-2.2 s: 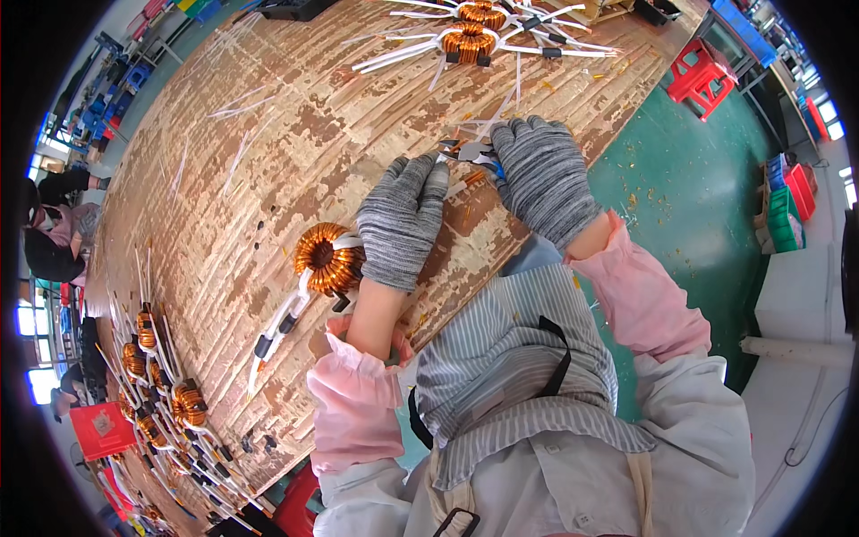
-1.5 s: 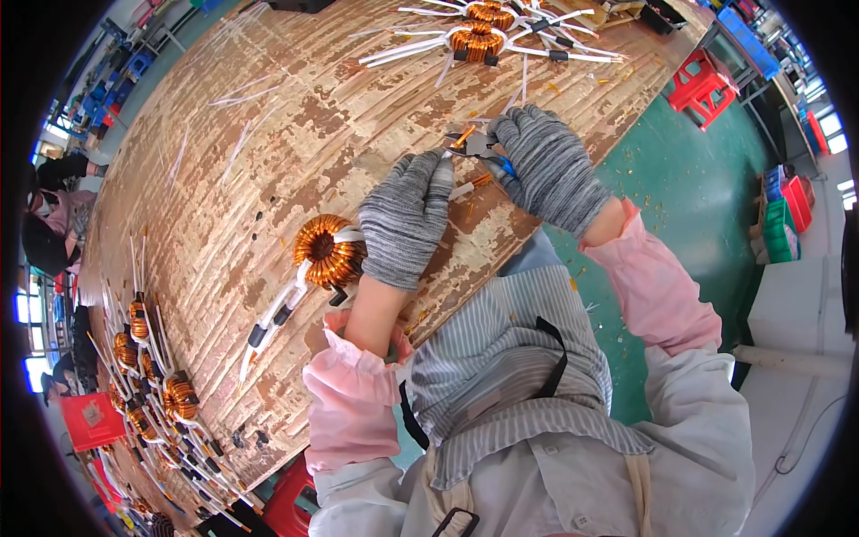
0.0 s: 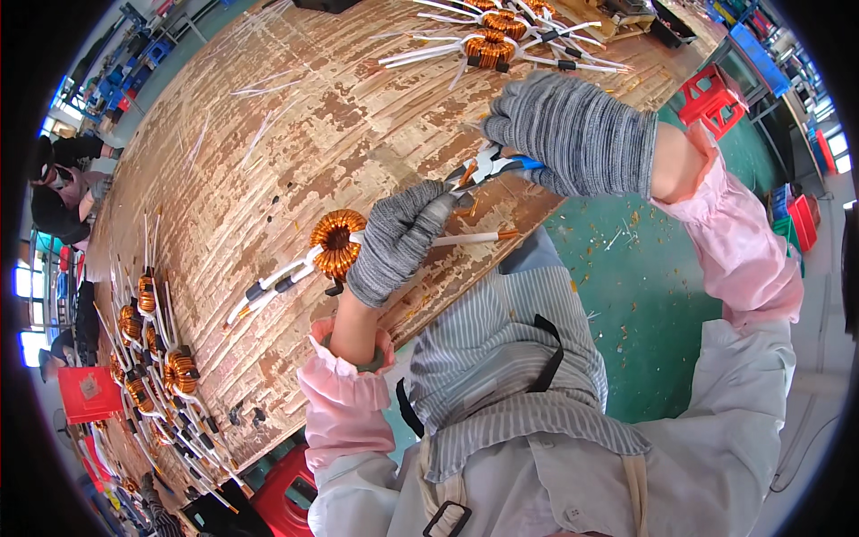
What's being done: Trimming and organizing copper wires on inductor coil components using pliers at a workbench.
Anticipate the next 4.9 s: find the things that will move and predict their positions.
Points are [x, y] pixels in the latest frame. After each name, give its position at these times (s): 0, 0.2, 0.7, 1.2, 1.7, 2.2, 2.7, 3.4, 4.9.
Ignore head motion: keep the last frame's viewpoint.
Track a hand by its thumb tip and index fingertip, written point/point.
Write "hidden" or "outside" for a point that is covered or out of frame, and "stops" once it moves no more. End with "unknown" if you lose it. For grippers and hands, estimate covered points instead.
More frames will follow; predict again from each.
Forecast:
copper toroidal inductor coil with white leads: [341, 244] [339, 242] [343, 233] [350, 233] [365, 223] [396, 218] [415, 202] [343, 228] [345, 229]
cutting pliers with blue and red handles: [514, 162] [504, 163] [513, 197] [514, 178] [562, 161] [549, 117] [540, 115] [562, 157] [515, 188]
left hand: [446, 205]/[455, 200] [443, 215]/[451, 211] [442, 226]/[457, 219] [463, 216]/[460, 190] [469, 195]/[476, 177] [469, 168]/[471, 177] [508, 159]/[486, 132] [454, 195]/[451, 182] [455, 191]/[453, 174]
right hand: [521, 155]/[512, 133] [512, 146]/[486, 123] [523, 230]/[528, 229] [506, 189]/[499, 168] [551, 175]/[542, 169] [527, 112]/[518, 120] [517, 123]/[521, 124] [546, 164]/[534, 157] [509, 201]/[504, 162]

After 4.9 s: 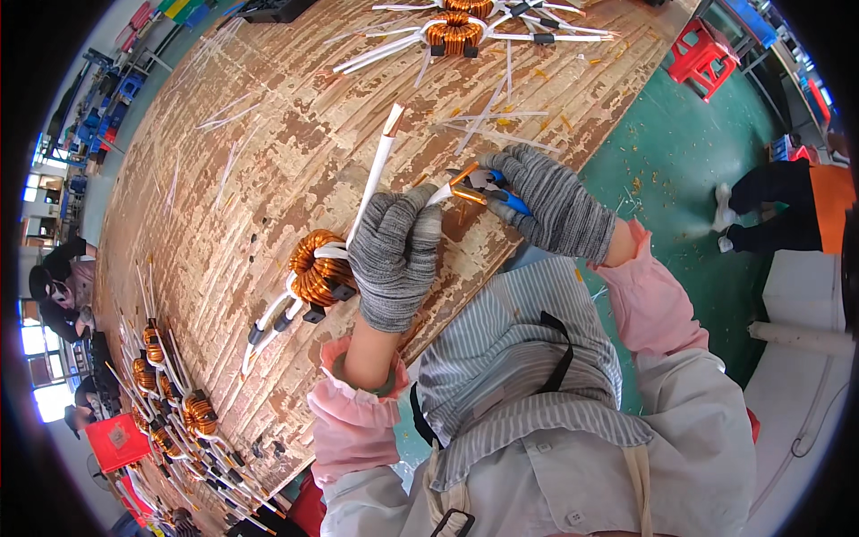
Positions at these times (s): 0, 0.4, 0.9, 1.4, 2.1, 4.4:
right hand: [498, 205]/[486, 162] [494, 213]/[478, 168] [499, 194]/[494, 165] [496, 202]/[506, 180] [496, 219]/[491, 202] [493, 200]/[507, 182]

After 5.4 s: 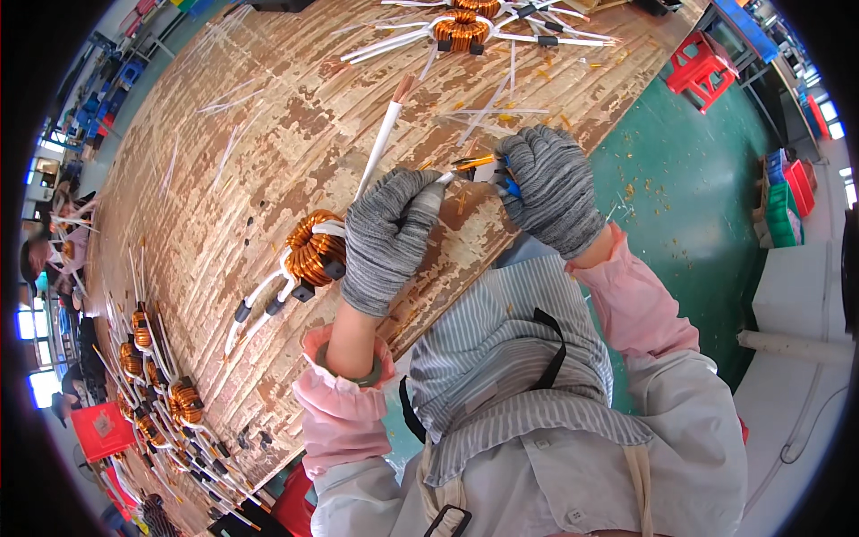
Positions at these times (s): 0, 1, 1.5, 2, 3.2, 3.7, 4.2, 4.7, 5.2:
copper toroidal inductor coil with white leads: [318, 248] [318, 252] [341, 237] [384, 224] [317, 257] [328, 245] [335, 271] stops
cutting pliers with blue and red handles: [505, 176] [630, 129] [568, 133] [582, 129] [602, 174] [541, 127] [437, 185] [439, 189] [430, 178]
left hand: [430, 192]/[436, 181] [464, 198]/[448, 182] [470, 199]/[476, 188] [416, 202]/[408, 159] [337, 269]/[323, 237] [369, 189]/[360, 172] [356, 188]/[359, 176] [361, 190]/[362, 176] [367, 189]/[368, 177]
right hand: [500, 181]/[504, 151] [622, 105]/[599, 101] [546, 129]/[540, 124] [563, 119]/[549, 121] [585, 164]/[575, 160] [510, 140]/[513, 124] [426, 211]/[442, 180] [425, 212]/[441, 179] [417, 203]/[430, 171]

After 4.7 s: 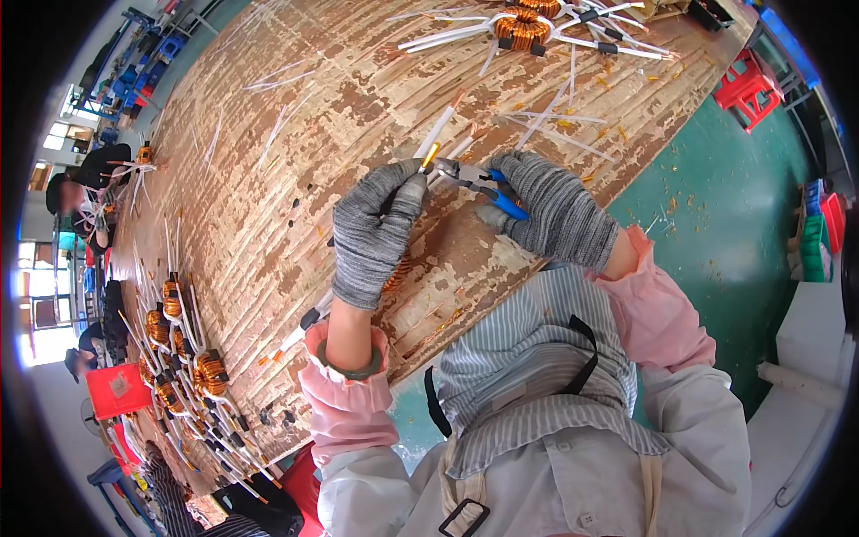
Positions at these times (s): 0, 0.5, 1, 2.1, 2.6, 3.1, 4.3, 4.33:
copper toroidal inductor coil with white leads: [384, 262] [380, 264] [360, 255] [371, 255] stops
cutting pliers with blue and red handles: [495, 191] [487, 179] [490, 192] [578, 157] [519, 223] [511, 216] [562, 141] [564, 142]
left hand: [417, 184]/[418, 170] [423, 184]/[425, 171] [458, 194]/[452, 184] [419, 214]/[441, 189] [417, 234]/[426, 204] [424, 239]/[436, 217] [424, 207]/[411, 198] [419, 201]/[404, 197]
right hand: [480, 213]/[497, 180] [472, 203]/[487, 172] [474, 210]/[486, 180] [554, 163]/[550, 150] [510, 231]/[507, 194] [515, 231]/[486, 183] [542, 141]/[536, 149] [543, 140]/[536, 148]

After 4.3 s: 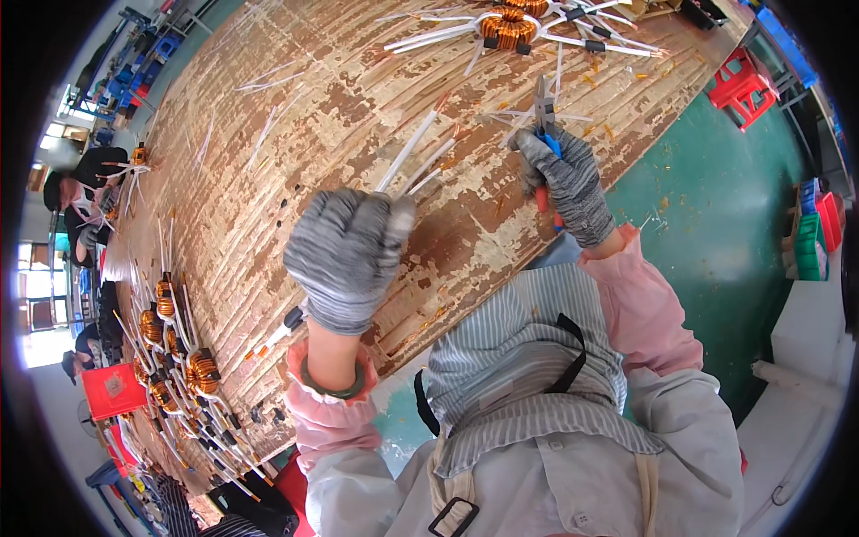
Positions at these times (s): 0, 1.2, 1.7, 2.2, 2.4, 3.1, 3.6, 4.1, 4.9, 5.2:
copper toroidal inductor coil with white leads: [356, 252] [340, 253] stops
cutting pliers with blue and red handles: [545, 140] [476, 192] [470, 190] [462, 188] [462, 185] [456, 194] [520, 128] [478, 191] [464, 185] [463, 190]
left hand: [397, 201]/[383, 197] [397, 177]/[392, 167] [402, 183]/[399, 171] [405, 187]/[396, 179] [410, 188]/[401, 179] [406, 194]/[400, 183] [409, 197]/[408, 191] [405, 197]/[402, 181] [418, 208]/[409, 189] [421, 205]/[407, 187]
right hand: [523, 138]/[518, 147] [469, 218]/[483, 177] [463, 214]/[479, 177] [453, 206]/[469, 177] [456, 200]/[474, 167] [451, 221]/[459, 194] [492, 150]/[492, 131] [477, 210]/[481, 169] [469, 198]/[463, 158] [452, 212]/[457, 174]

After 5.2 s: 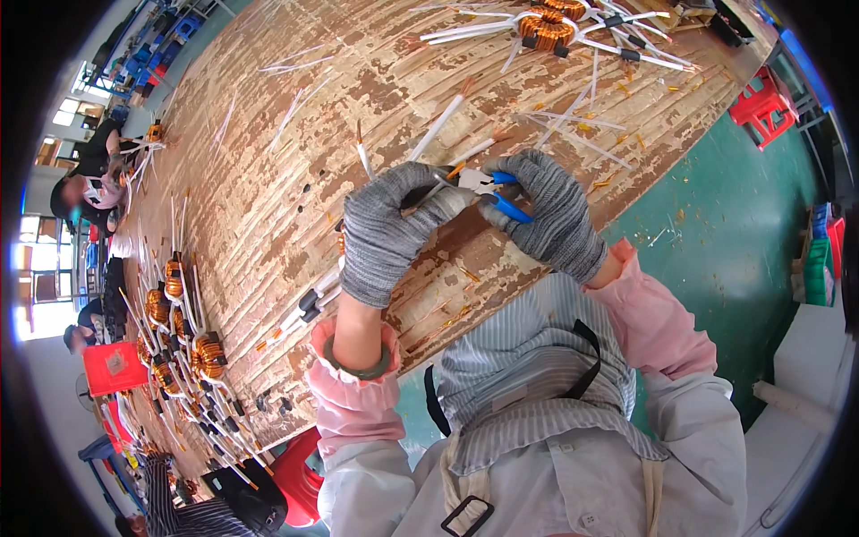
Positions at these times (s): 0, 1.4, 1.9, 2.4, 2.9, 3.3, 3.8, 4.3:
copper toroidal inductor coil with white leads: [366, 244] [402, 245] [367, 256] [285, 266] [308, 180] [310, 186] [303, 201] [306, 224]
cutting pliers with blue and red handles: [498, 189] [603, 148] [591, 142] [568, 149] [560, 141] [562, 143] [582, 149] [605, 140]
left hand: [456, 201]/[442, 181] [393, 195]/[329, 139] [418, 186]/[407, 165] [185, 126]/[184, 101] [248, 103]/[240, 96] [213, 95]/[229, 103] [194, 144]/[211, 132] [177, 194]/[188, 200]
right hand: [485, 211]/[493, 172] [609, 131]/[576, 128] [593, 133]/[562, 127] [567, 128]/[544, 144] [558, 115]/[532, 138] [556, 125]/[531, 139] [587, 131]/[554, 127] [614, 127]/[582, 125]

